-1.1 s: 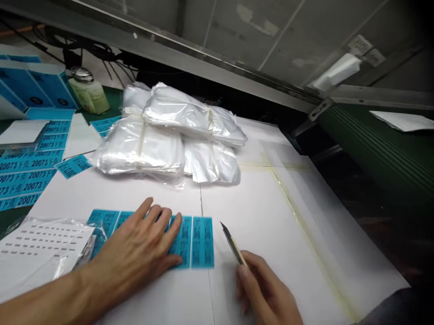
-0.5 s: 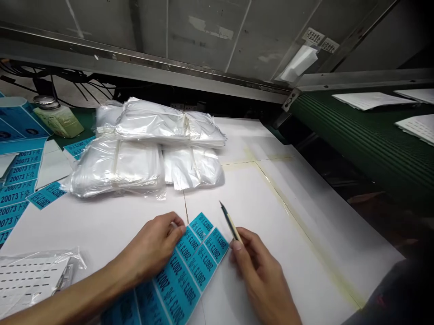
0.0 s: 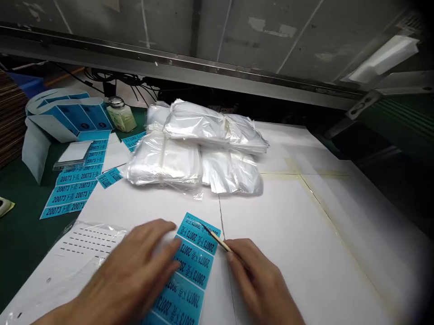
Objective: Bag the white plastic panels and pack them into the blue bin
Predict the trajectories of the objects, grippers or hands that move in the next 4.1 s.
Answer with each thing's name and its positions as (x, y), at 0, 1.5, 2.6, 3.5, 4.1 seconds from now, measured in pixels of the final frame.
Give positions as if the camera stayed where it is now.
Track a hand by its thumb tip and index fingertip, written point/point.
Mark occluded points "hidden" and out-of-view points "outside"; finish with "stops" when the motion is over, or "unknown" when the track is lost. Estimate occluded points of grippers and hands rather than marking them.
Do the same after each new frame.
blue label strip: (182, 280) (187, 260) (189, 261) (193, 265) (184, 274)
slim craft knife: (224, 245) (198, 233) (211, 240) (223, 248) (220, 246)
left hand: (173, 258)/(181, 240) (180, 262)/(190, 248) (178, 263)/(191, 250) (185, 257)/(200, 248) (187, 248)/(206, 240)
right hand: (233, 256)/(222, 250) (210, 245)/(202, 232) (228, 254)/(217, 239) (239, 260)/(227, 246) (238, 258)/(227, 245)

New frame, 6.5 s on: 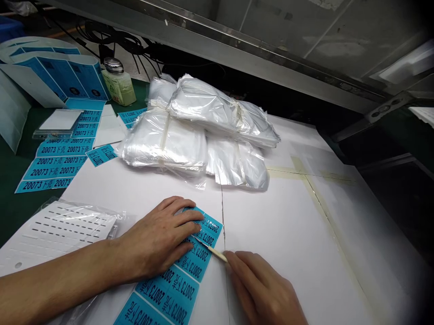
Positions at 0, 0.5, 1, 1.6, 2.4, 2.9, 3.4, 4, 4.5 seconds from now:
blue label strip: (175, 275) (174, 277) (175, 278) (168, 269) (167, 271) (166, 273) (162, 275) (163, 275) (160, 278)
slim craft knife: (217, 254) (233, 266) (216, 253) (194, 237) (203, 243) (214, 255) (205, 257) (188, 255) (188, 256)
left hand: (192, 244)/(204, 233) (193, 244)/(204, 234) (188, 241)/(203, 223) (175, 237)/(190, 219) (176, 237)/(191, 219) (176, 237)/(190, 219) (168, 235)/(187, 217) (164, 247)/(178, 230) (164, 247)/(178, 231)
right hand: (237, 271)/(226, 254) (255, 291)/(244, 267) unknown

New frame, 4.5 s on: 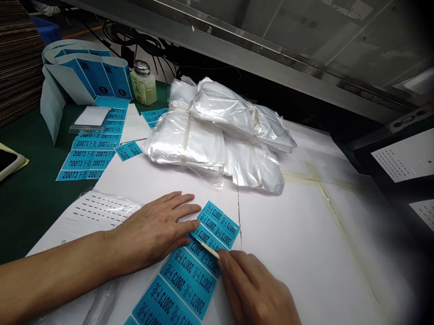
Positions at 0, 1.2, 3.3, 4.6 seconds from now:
blue label strip: (188, 269) (192, 279) (189, 292) (184, 293)
slim craft knife: (212, 251) (239, 273) (232, 291) (226, 284)
left hand: (189, 241)/(201, 227) (195, 239)/(211, 230) (202, 275)/(222, 250) (201, 273)/(220, 250)
right hand: (229, 272)/(219, 253) (258, 301)/(247, 277) (249, 317)/(240, 292) (244, 312)/(236, 286)

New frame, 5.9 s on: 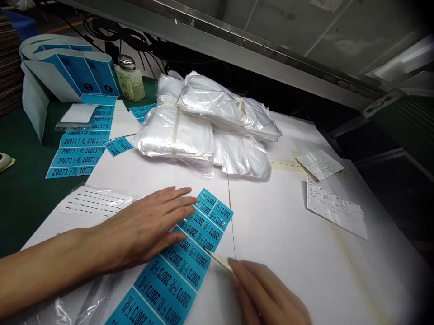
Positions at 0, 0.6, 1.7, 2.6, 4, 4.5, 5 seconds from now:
blue label strip: (176, 266) (171, 260) hidden (173, 282) (20, 54) (88, 71) (88, 71)
slim craft knife: (222, 262) (198, 243) (209, 254) (244, 260) hidden hidden (196, 203)
right hand: (234, 279)/(224, 258) (210, 260)/(205, 243) (227, 275)/(218, 255) (256, 281)/(247, 262) unknown

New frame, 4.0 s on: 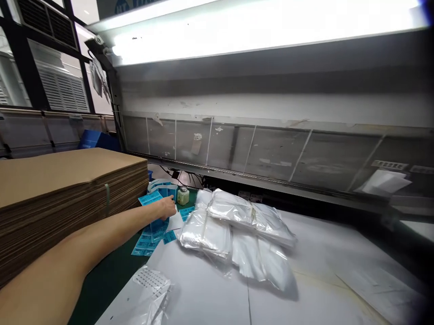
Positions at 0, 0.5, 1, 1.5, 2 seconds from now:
blue label strip: (155, 200) (169, 199) (169, 199) (169, 199) hidden
slim craft knife: hidden hidden (211, 293) (152, 247) hidden
left hand: (180, 219)/(181, 214) (171, 217)/(182, 214) (188, 289)/(193, 274) (161, 291)/(166, 264) (310, 323)/(299, 310)

